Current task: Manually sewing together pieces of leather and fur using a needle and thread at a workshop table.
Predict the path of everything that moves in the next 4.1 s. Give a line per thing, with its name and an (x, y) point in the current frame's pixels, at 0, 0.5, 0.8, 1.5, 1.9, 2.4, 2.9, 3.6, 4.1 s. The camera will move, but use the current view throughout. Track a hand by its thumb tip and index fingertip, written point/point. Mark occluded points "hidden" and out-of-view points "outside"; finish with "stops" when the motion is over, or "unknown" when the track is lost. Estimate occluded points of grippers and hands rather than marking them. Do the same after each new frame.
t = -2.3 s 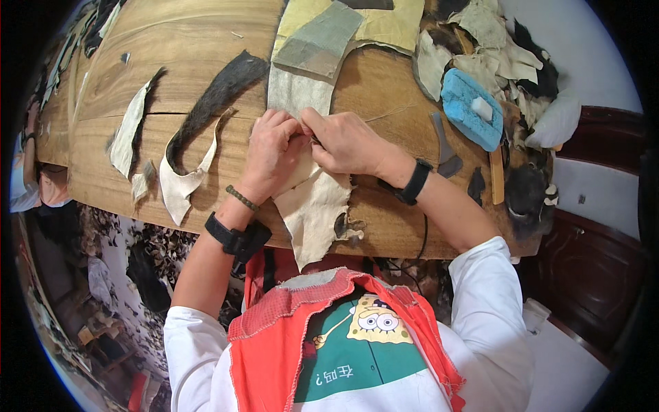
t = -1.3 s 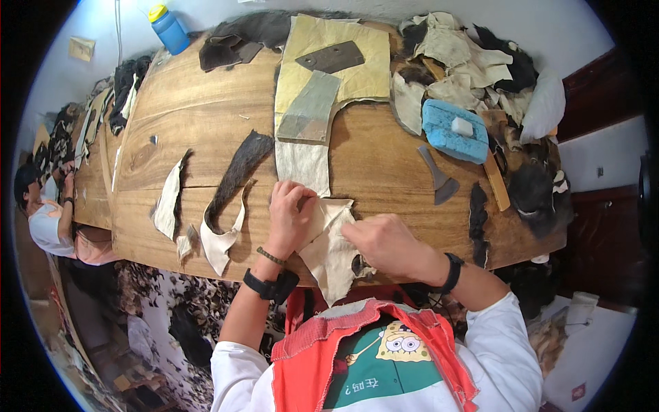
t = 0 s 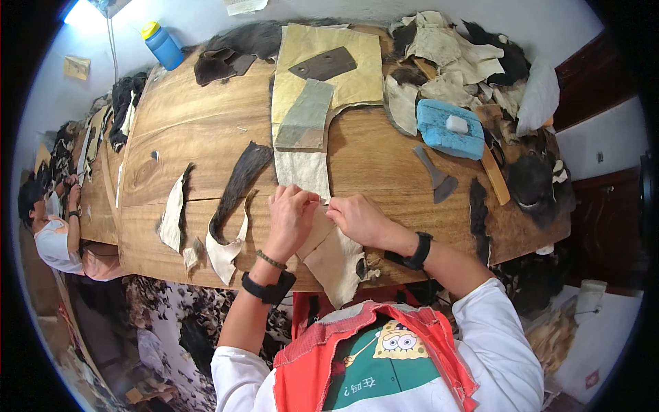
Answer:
ragged cream-backed fur piece: (335, 260) (335, 259) (336, 259) (331, 248) (335, 251) (324, 247) (326, 249) (329, 252) (323, 235)
sewing needle with thread: (325, 207) (322, 204) (326, 209) (384, 171) (307, 206) (303, 192) (297, 194) (287, 201) (296, 259)
left hand: (313, 205)/(315, 201) (309, 217)/(320, 210) (315, 205)/(317, 200) (295, 205)/(297, 203) (291, 216)/(288, 204) (290, 204)/(291, 200) (291, 205)/(292, 201) (290, 204)/(288, 201) (285, 212)/(290, 205)
right hand: (327, 215)/(334, 217) (326, 206)/(327, 214) (327, 214)/(333, 216) (377, 180)/(383, 178) (313, 212)/(318, 200) (312, 191)/(314, 187) (303, 194)/(303, 183) (299, 216)/(297, 213) (310, 262)/(308, 258)

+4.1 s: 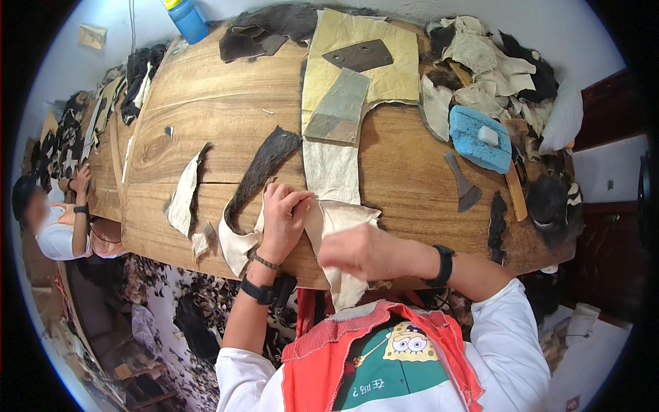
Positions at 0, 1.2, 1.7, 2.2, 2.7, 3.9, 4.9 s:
yellowish plastic pattern template: (352, 77) (352, 77) (352, 77) (352, 77) (352, 77) (344, 95) (336, 119)
ragged cream-backed fur piece: (343, 232) (344, 253) (344, 250) (350, 257) stops
axe-shaped steel fur knife: (464, 186) (464, 186) (464, 186) (464, 186) (464, 186) (469, 191) (334, 197)
sewing needle with thread: (319, 257) (330, 203) (323, 197) (332, 191) (485, 122) hidden hidden
left hand: (308, 205)/(313, 198) (310, 200)/(314, 195) (303, 209)/(313, 202) (313, 203)/(314, 202) (334, 216)/(348, 190) (322, 243)/(333, 229) (307, 200)/(302, 195)
right hand: (333, 262)/(332, 258) (338, 211)/(342, 210) (331, 199)/(330, 197) (334, 196)/(336, 201) (484, 128)/(481, 129) (446, 173)/(444, 157) (325, 193)/(321, 187)

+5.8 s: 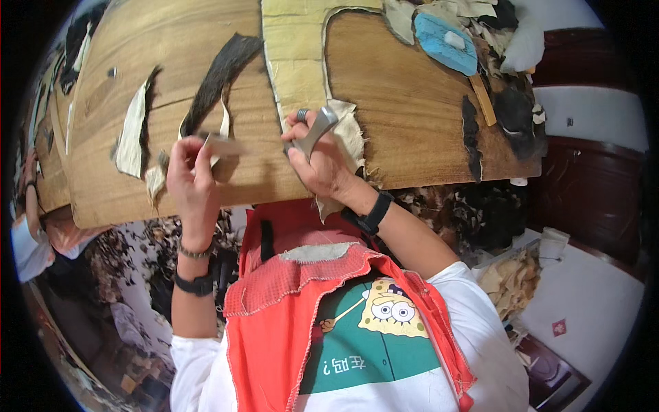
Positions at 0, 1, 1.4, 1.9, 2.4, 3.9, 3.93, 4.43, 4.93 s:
ragged cream-backed fur piece: (345, 144) (326, 175) (327, 176) (335, 177) (335, 145) (347, 169) (350, 168) (362, 135) (431, 121)
axe-shaped steel fur knife: (311, 134) (308, 109) (315, 96) (322, 123) (376, 156) (334, 121) (335, 122) (375, 102) (440, 66)
long curved dark fur strip: (211, 88) (211, 88) (211, 88) (211, 88) (211, 88) (211, 88) (211, 88) (211, 88) (212, 116)
narrow pointed leather offcut: (224, 146) (219, 160) (219, 160) (219, 160) (219, 160) (219, 160) (219, 160) (219, 160) hidden
left hand: (209, 147)/(208, 149) (319, 110)/(317, 114) (326, 98)/(324, 95) (337, 126)/(327, 130) (349, 171)/(339, 166) (326, 166)/(319, 169) (329, 169)/(323, 172) (355, 131)/(346, 129) (254, 186)/(250, 172)
right hand: (294, 151)/(291, 140) (334, 107)/(333, 89) (333, 105)/(329, 88) (353, 111)/(355, 96) (357, 178)/(350, 137) (340, 137)/(331, 136) (344, 139)/(334, 139) (384, 115)/(361, 100) (432, 75)/(422, 73)

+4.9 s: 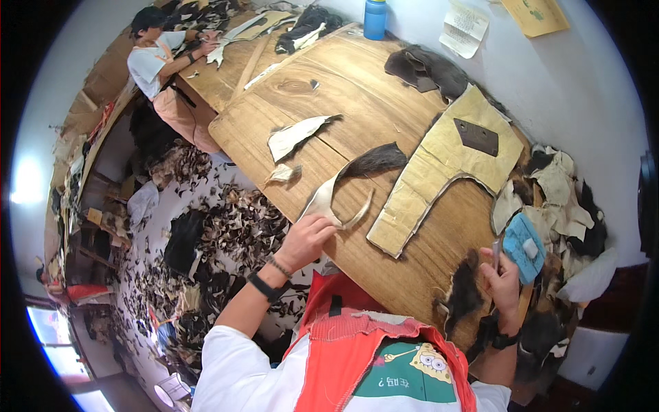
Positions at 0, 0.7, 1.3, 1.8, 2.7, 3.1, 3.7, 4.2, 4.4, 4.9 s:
large pieced fur panel: hidden hidden hidden hidden hidden hidden hidden hidden (414, 226) (385, 158)
yellowish plastic pattern template: (448, 160) (448, 160) (448, 160) (448, 160) (448, 160) (448, 160) (448, 160) (450, 154) (449, 155) (384, 149)
axe-shaped steel fur knife: (496, 257) (356, 201) (346, 208) (375, 176) (383, 189) (469, 264) (481, 233) hidden hidden hidden
dark metal weight plate with two holes: (477, 136) (477, 136) (477, 136) (477, 136) (477, 136) (477, 136) (477, 136) (477, 136) (477, 136) (417, 152)
long curved dark fur strip: (345, 177) (354, 178) (355, 177) (343, 164) (349, 138) (349, 138) (448, 151) (492, 201) stops
triangular cream fur scrap: (295, 136) (295, 136) (295, 136) (295, 136) (295, 136) (311, 127) (402, 112) (465, 108) stops
left hand: (328, 238)/(334, 228) (325, 204)/(315, 198) (330, 211)/(321, 211) (316, 157)/(304, 161) (311, 230)/(328, 209) (304, 139)/(301, 119) (472, 128)/(477, 105) (389, 185)/(382, 177) (402, 204)/(397, 207) (306, 141)/(307, 119)
right hand: (487, 261)/(483, 256) (352, 201)/(346, 201) (335, 211)/(339, 201) (371, 174)/(366, 168) (378, 196)/(376, 179) (462, 275)/(468, 275) (473, 240)/(483, 238) (478, 204)/(479, 203) (484, 177)/(484, 178) (420, 169)/(434, 146)

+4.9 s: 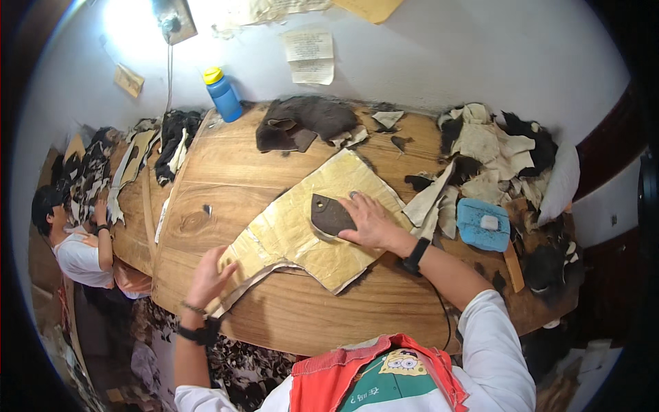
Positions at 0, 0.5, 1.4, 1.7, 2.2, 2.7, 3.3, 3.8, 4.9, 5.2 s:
large pieced fur panel: (309, 242) (289, 267) (315, 227) (306, 217) (288, 267) (285, 267) (301, 274) (302, 272) (426, 310) (531, 275)
yellowish plastic pattern template: (304, 229) (314, 222) (270, 151) stops
dark metal weight plate with two holes: (334, 215) (379, 182) (420, 167) stops
left hand: (235, 271)/(222, 249) (247, 258)/(236, 239) (216, 282)/(205, 265) (205, 276)/(200, 271) (167, 299)/(167, 288) (178, 299)/(180, 288) (297, 219)/(294, 215) (224, 255)/(222, 248) (299, 284)/(314, 272) (524, 238)/(526, 244)
right hand: (345, 231)/(345, 200) (376, 203)/(385, 176) (353, 167)/(372, 144) (358, 149)/(364, 143) (388, 279)/(386, 273) (359, 303)/(372, 305) (319, 256)/(329, 227) (374, 284)/(393, 271) (570, 340)/(568, 337) unknown

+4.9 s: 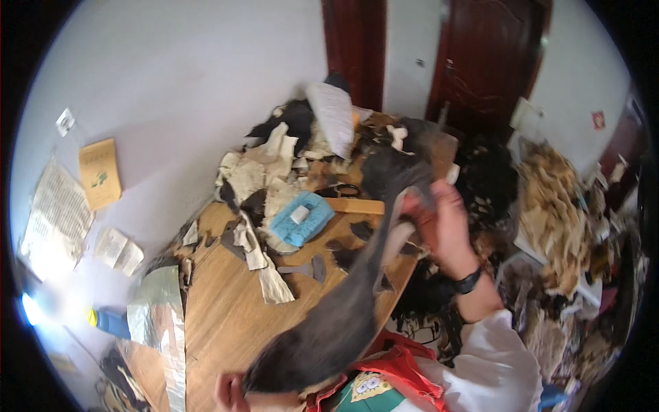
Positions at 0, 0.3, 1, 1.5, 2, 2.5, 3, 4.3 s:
large pieced fur panel: (345, 304) (390, 186) (411, 150) stops
yellowish plastic pattern template: (160, 330) (160, 330) (160, 330) (160, 330) (165, 324) (173, 318) (205, 250) (210, 221)
squarish dark fur piece with cream back: (276, 152) (276, 152) (273, 153) (262, 115) (209, 297) (218, 313) stops
long dark brown pelt with cream back: hidden hidden hidden hidden hidden hidden (154, 290) outside
left hand: (238, 385)/(239, 371) (309, 201)/(319, 199) (211, 354)/(210, 354) (194, 354)/(175, 347) (190, 350)/(171, 344) (180, 343)/(172, 345) (170, 320)/(163, 313) outside
right hand: (433, 187)/(426, 190) (441, 58)/(436, 62) (285, 150)/(299, 136) (272, 78)/(272, 80) (274, 299)/(274, 295) (200, 290)/(203, 278) (220, 183)/(216, 184) (200, 349)/(201, 351)

